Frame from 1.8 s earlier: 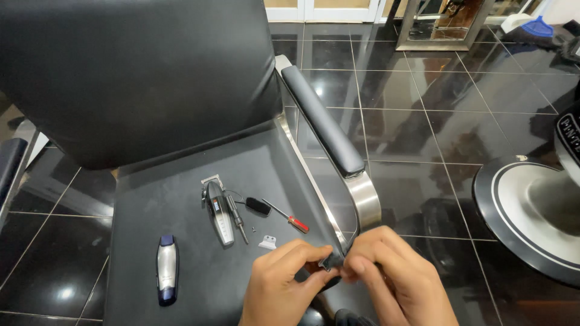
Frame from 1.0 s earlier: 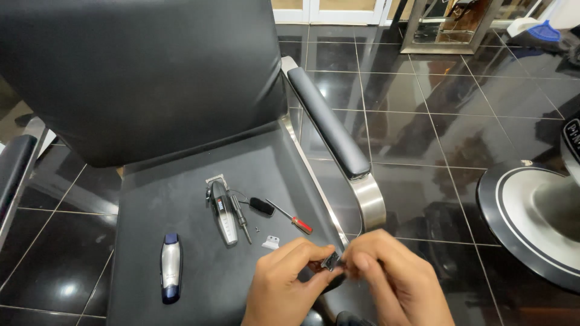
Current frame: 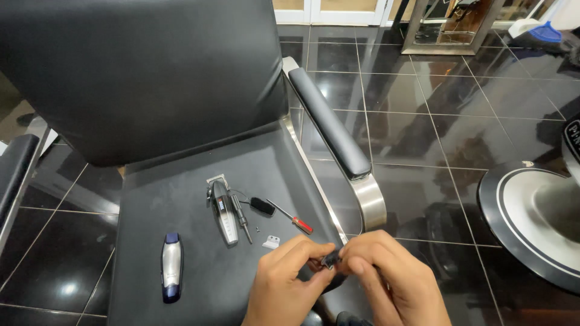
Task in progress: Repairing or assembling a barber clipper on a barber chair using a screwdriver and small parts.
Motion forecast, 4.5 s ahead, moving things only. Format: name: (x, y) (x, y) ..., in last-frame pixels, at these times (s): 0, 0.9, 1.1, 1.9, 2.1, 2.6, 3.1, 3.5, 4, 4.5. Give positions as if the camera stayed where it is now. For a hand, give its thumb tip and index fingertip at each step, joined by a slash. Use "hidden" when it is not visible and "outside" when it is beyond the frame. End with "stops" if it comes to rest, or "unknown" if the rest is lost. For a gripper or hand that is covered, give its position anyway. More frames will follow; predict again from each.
silver and black clipper blade assembly: (330, 260) (338, 267) (340, 270) (328, 261) (327, 261) (331, 258) (340, 276) (337, 266) (331, 259) (326, 261)
small black cleaning brush: hidden (405, 242) (405, 243) (377, 247) (370, 248) (352, 251) (409, 250) (345, 264) (341, 259) (382, 250)
left hand: (331, 271)/(330, 249) (346, 282)/(337, 256) (348, 284)/(337, 258) (331, 268)/(325, 249) (330, 268)/(325, 248) (337, 265)/(325, 251) (348, 291)/(335, 269) (339, 274)/(333, 256) (328, 267)/(327, 249) (339, 274)/(328, 251)
right hand: (356, 258)/(350, 260) (435, 229)/(413, 240) (439, 229)/(417, 239) (345, 266)/(343, 273) (351, 257)/(344, 265) (373, 243)/(363, 251) (440, 234)/(416, 245) (375, 269)/(361, 271) (355, 262)/(349, 267) (414, 241)/(394, 250)

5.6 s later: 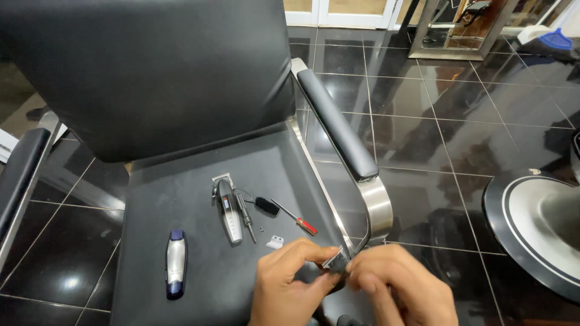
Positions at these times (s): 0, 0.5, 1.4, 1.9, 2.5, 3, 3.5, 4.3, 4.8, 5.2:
silver and black clipper blade assembly: (333, 261) (341, 265) (365, 249) (358, 263) (343, 260) (343, 263) (352, 266) stops
small black cleaning brush: (345, 264) (397, 254) (405, 253) (390, 260) (386, 264) (412, 250) (385, 255) (379, 250) (365, 263) (360, 265)
left hand: (338, 273)/(332, 252) (350, 278)/(344, 252) (348, 286)/(343, 271) (356, 286)/(357, 249) (352, 271)/(348, 247) (351, 276)/(354, 253) (356, 282)/(358, 261) (353, 275)/(355, 248) stops
right hand: (360, 276)/(355, 277) (368, 265)/(369, 252) (379, 259)/(380, 247) (380, 259)/(372, 252) (364, 273)/(361, 261) (420, 257)/(402, 233) (399, 248)/(377, 252) (396, 246)/(383, 248) (378, 260)/(369, 268) (393, 261)/(376, 266)

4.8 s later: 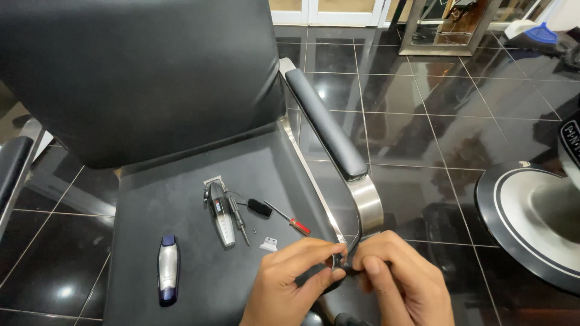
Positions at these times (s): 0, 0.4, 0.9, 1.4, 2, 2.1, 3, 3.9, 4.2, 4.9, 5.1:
silver and black clipper blade assembly: (337, 261) (338, 262) (331, 260) (330, 258) (323, 255) (324, 254) (324, 244) (329, 255) (336, 259) stops
small black cleaning brush: (354, 260) (349, 262) (354, 259) (355, 256) (363, 253) (348, 264) (339, 259) (411, 247) (397, 255) (351, 258) (368, 247)
left hand: (343, 275)/(341, 246) (341, 276)/(343, 249) (337, 272)/(340, 248) (336, 268)/(337, 251) (324, 261)/(329, 253) (324, 260)/(330, 252) (320, 247)/(326, 248) (324, 254)/(337, 255) (330, 259)/(340, 258) (328, 258)/(334, 259) (328, 259)/(333, 263)
right hand: (367, 257)/(358, 265) (380, 257)/(365, 263) (378, 253)/(365, 260) (375, 250)/(360, 260) (387, 247)/(367, 252) (383, 253)/(365, 257) (356, 253)/(348, 257) (432, 241)/(407, 242) (424, 246)/(401, 246) (382, 249)/(366, 255) (385, 238)/(372, 246)

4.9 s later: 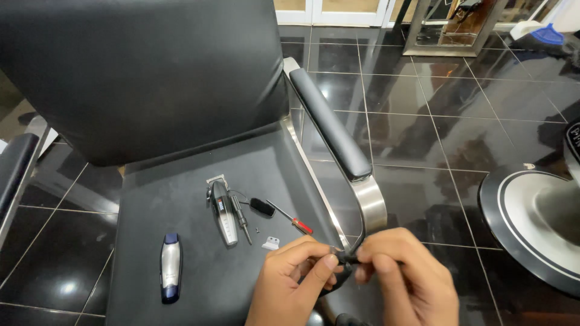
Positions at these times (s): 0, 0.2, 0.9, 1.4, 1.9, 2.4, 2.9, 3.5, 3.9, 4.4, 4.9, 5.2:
small black cleaning brush: (355, 259) (373, 248) (355, 261) (361, 239) (352, 259) (354, 244) (353, 242) (379, 258) (376, 257) (372, 268) stops
left hand: (332, 259)/(338, 260) (332, 260)/(337, 264) (340, 272)/(342, 261) (335, 268)/(334, 264) (336, 269)/(336, 263) (333, 265)/(332, 261) (335, 268)/(338, 259) (334, 263)/(335, 248) (335, 260)/(335, 244) (333, 263)/(330, 253) stops
right hand: (387, 251)/(371, 256) (390, 240)/(376, 248) (399, 256)/(380, 259) (372, 244)/(367, 241) (380, 255)/(370, 257) (366, 248)/(362, 247) (377, 242)/(363, 238) (352, 261)/(353, 258) (354, 257)/(352, 255) (345, 263)/(345, 253) (356, 253)/(353, 245) (355, 254)/(349, 245)

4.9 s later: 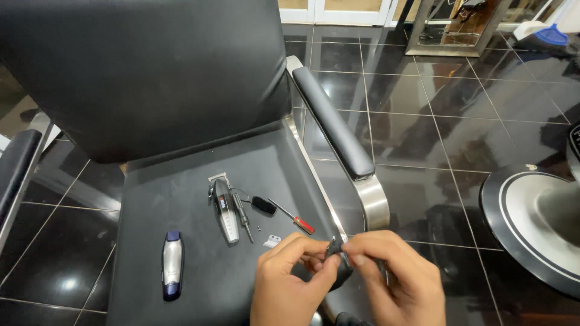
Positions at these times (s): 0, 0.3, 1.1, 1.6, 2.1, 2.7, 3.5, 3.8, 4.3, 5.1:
silver and black clipper blade assembly: (333, 246) (334, 246) (341, 251) (340, 249) (339, 249) (340, 250) (337, 249) (337, 249) (338, 250) (341, 257)
small black cleaning brush: (377, 265) (375, 263) (383, 256) (378, 246) (373, 246) (415, 254) (381, 250) (378, 253) (378, 256) (380, 263)
right hand: (357, 251)/(354, 243) (356, 252)/(350, 243) (386, 245)/(399, 241) (372, 241)/(381, 241) (370, 242)/(378, 243) (405, 246)/(440, 242) (370, 250)/(370, 242) (369, 252)/(368, 247) (367, 259)/(365, 257) (379, 263)/(378, 263)

